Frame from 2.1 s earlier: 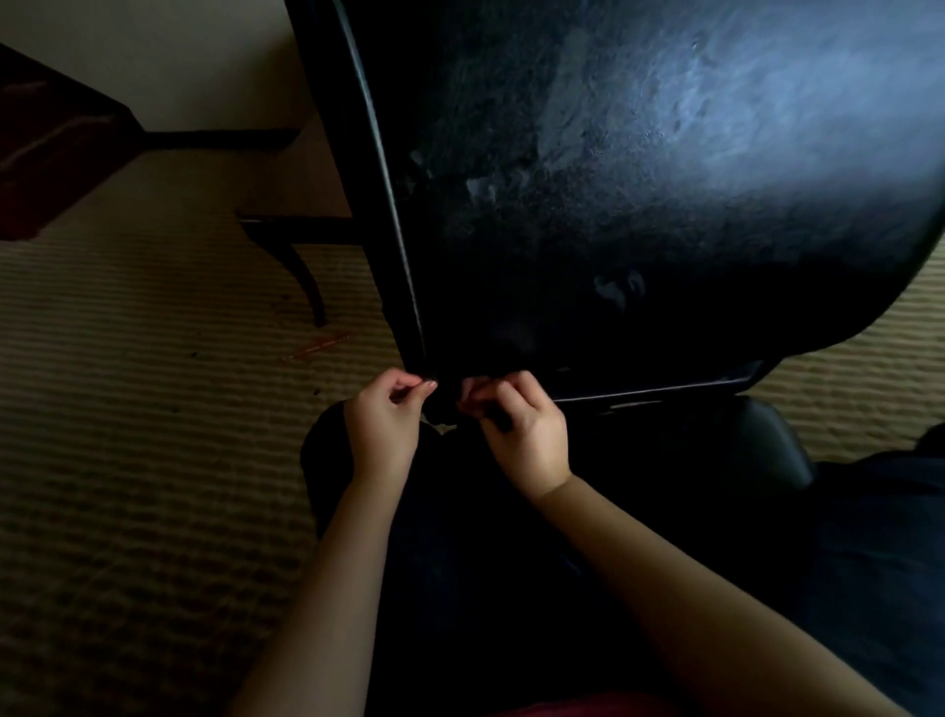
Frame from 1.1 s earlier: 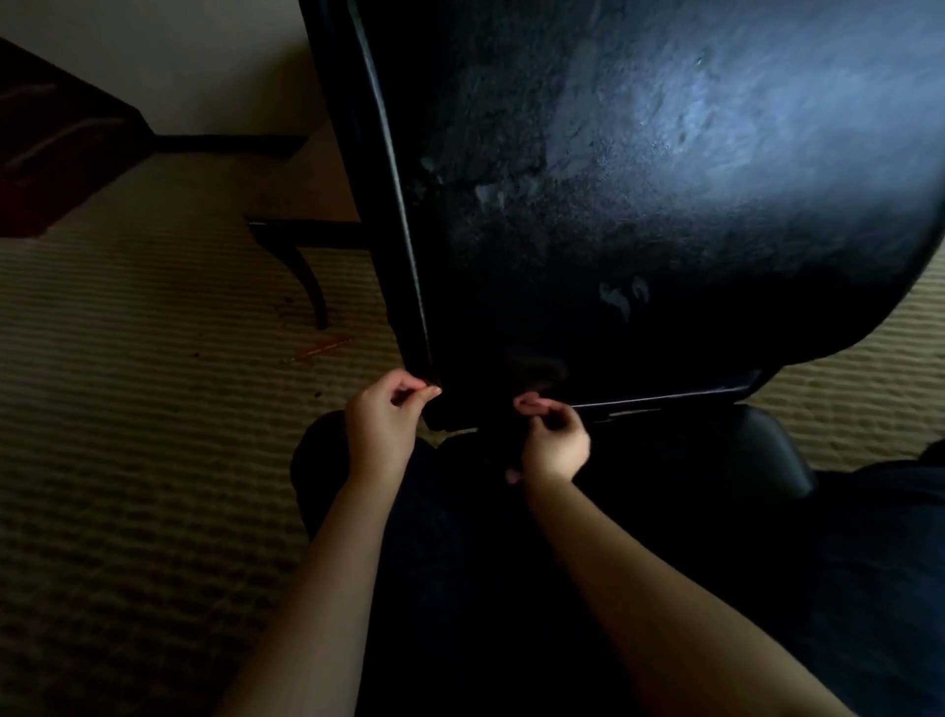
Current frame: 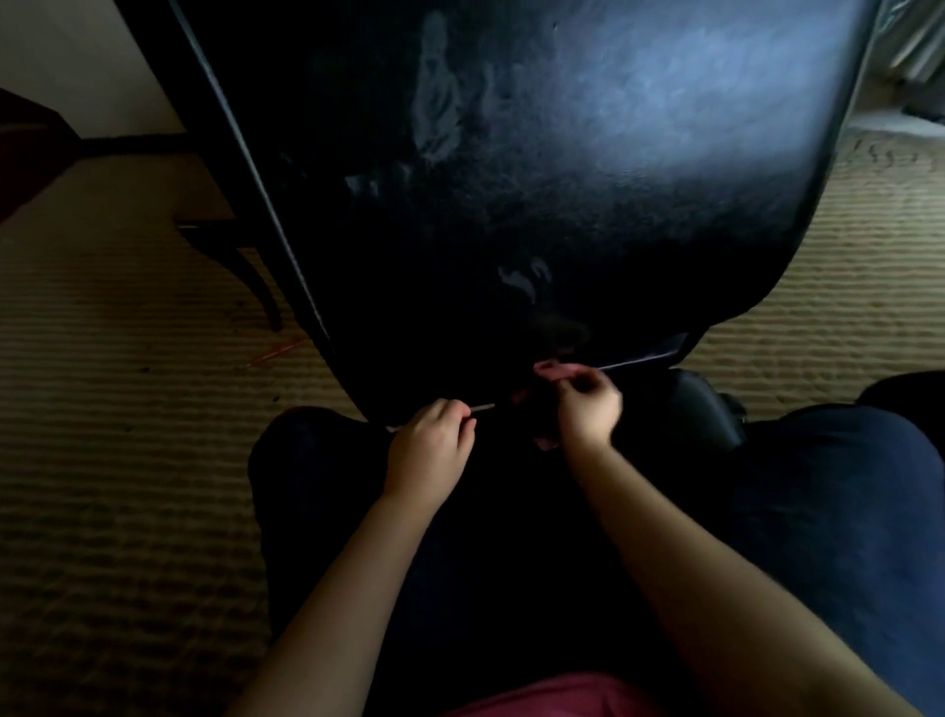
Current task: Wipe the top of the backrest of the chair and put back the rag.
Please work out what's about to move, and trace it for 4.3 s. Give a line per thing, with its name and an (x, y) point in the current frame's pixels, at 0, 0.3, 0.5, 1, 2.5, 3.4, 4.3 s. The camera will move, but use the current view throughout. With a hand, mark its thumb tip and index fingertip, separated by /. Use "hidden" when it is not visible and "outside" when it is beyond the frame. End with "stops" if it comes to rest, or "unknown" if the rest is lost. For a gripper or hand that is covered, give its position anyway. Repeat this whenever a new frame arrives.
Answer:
black leather chair: (524, 222) (509, 220) (500, 219) (492, 224) (526, 229) (524, 232) (505, 217)
reddish-brown rag: (548, 387) (736, 348) (626, 370) (702, 350) (636, 373) (574, 386) (737, 333)
left hand: (469, 425)/(464, 419) (524, 422)/(522, 410) (515, 432)/(515, 418) (487, 427)/(488, 413) (374, 414)/(354, 406) (349, 421)/(359, 402) (527, 394)/(542, 374)
right hand: (548, 378)/(545, 375) (742, 356)/(746, 347) (616, 374)/(618, 366) (670, 371)/(670, 361) (633, 384)/(648, 374) (569, 395)/(581, 391) (719, 333)/(733, 336)

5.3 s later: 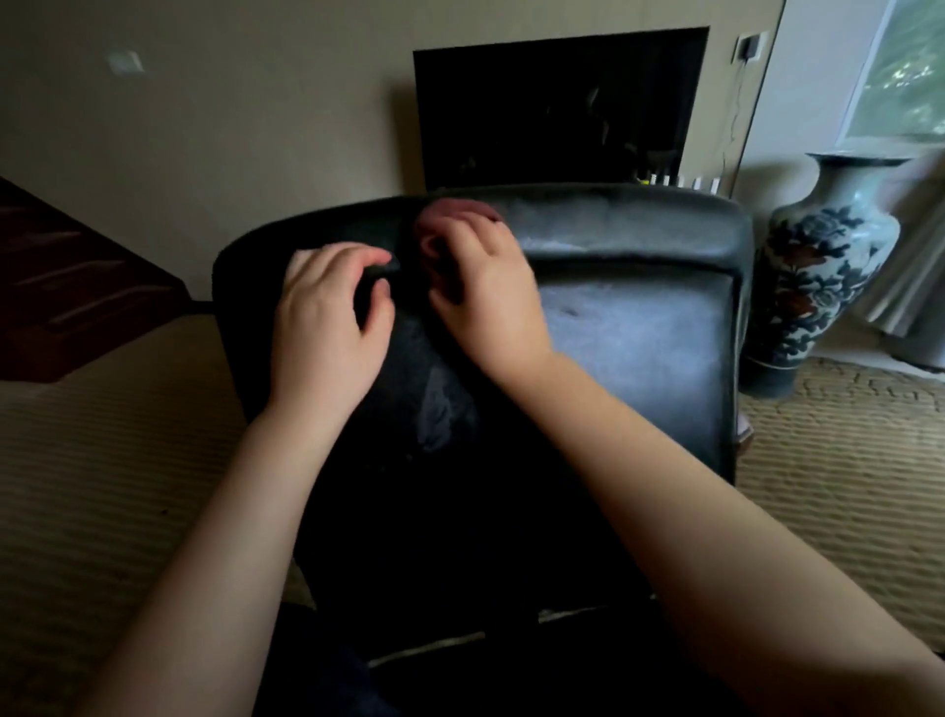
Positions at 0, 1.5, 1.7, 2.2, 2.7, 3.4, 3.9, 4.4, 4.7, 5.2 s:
black leather chair: (502, 473) (614, 277) (639, 278) (608, 283) (720, 268) (772, 336) (755, 331) (717, 341) (692, 337) (772, 320)
reddish-brown rag: (447, 229) (771, 180) (820, 177) (758, 183) outside (870, 184) (833, 194) (788, 198) (740, 188) (774, 178)
left hand: (371, 279)/(378, 259) (612, 185)/(576, 202) (648, 188)/(613, 195) (596, 210)/(556, 209) (735, 207)/(692, 198) (660, 213)/(626, 200) (664, 238)/(608, 177) (626, 246)/(581, 178) (620, 218)/(559, 183) (758, 180)/(699, 174)
right hand: (440, 277)/(436, 232) (778, 183)/(783, 176) (833, 181)/(839, 172) (773, 176)/(781, 178) outside (883, 184)/(894, 199) (841, 204)/(869, 201) (795, 215)/(820, 205) (750, 195)/(755, 191) (791, 186)/(773, 174)

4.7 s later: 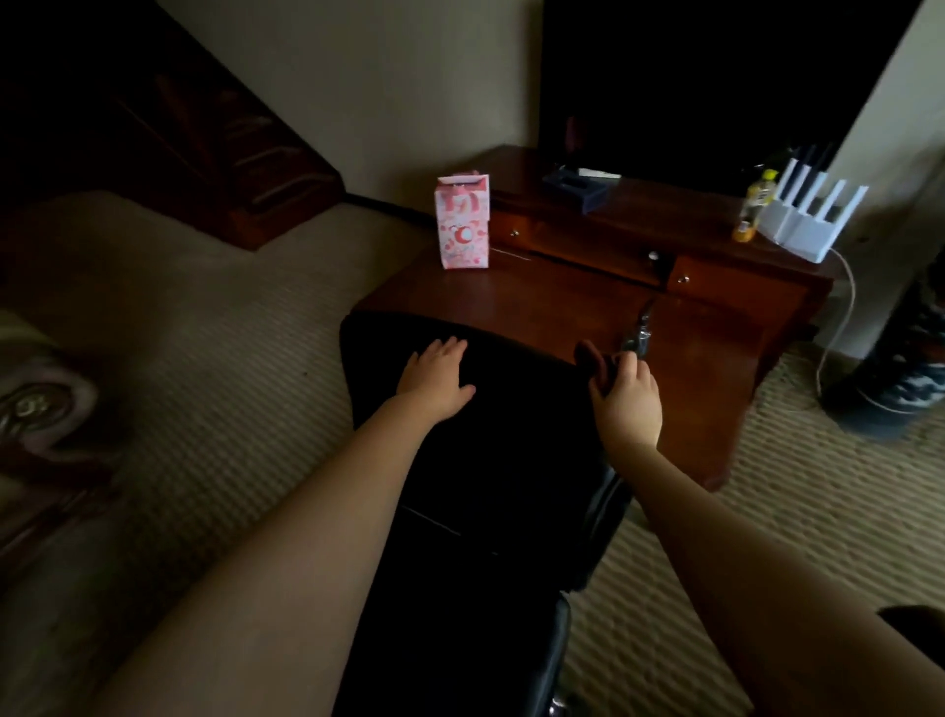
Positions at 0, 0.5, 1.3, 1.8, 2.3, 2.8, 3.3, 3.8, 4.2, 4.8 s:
black leather chair: (480, 473) (495, 492) (456, 428) (456, 428) (456, 428) (456, 428) hidden hidden hidden hidden
reddish-brown rag: (596, 365) (609, 374) (785, 492) outside outside outside outside outside outside outside
left hand: (475, 383)/(462, 336) (512, 416)/(508, 384) (760, 428)/(758, 427) outside outside outside outside outside/(940, 128) (888, 146)/(897, 125) (926, 98)/(921, 84)
right hand: (592, 377)/(615, 367) (609, 388)/(619, 365) (891, 450)/(919, 413) outside outside outside outside outside outside outside

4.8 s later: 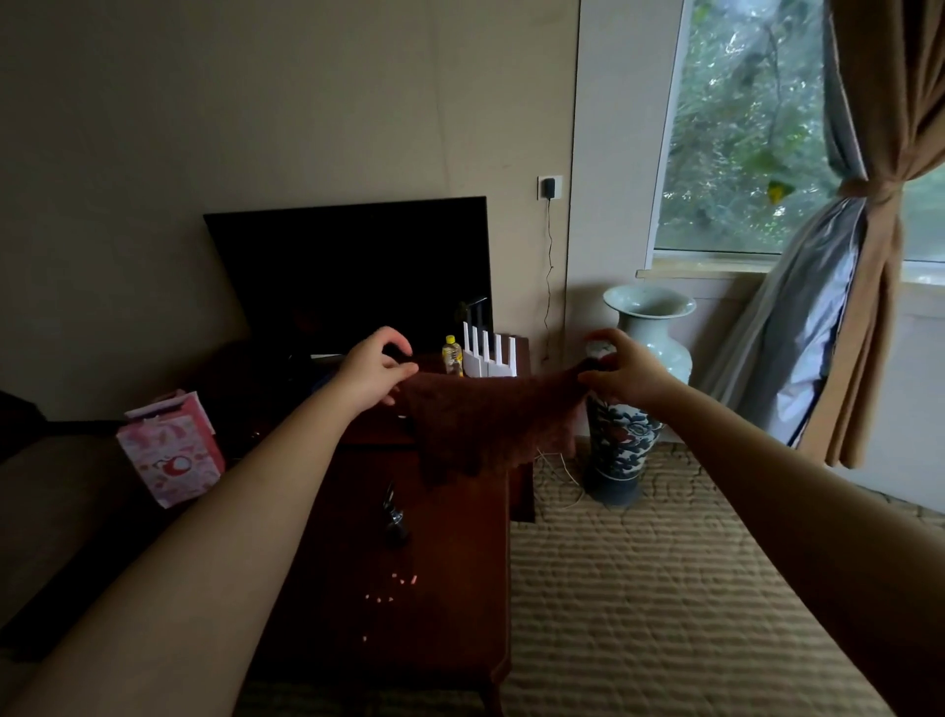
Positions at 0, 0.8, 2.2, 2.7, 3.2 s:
reddish-brown rag: (490, 420) (498, 388) (455, 407) (461, 538) (462, 604)
left hand: (413, 364)/(409, 351) (419, 368)/(422, 359) (461, 389)/(455, 395) (442, 524)/(438, 524) (441, 594)/(438, 595)
right hand: (583, 378)/(587, 342) (568, 370)/(573, 361) (469, 394)/(459, 403) (481, 541)/(484, 533) (485, 608)/(486, 598)

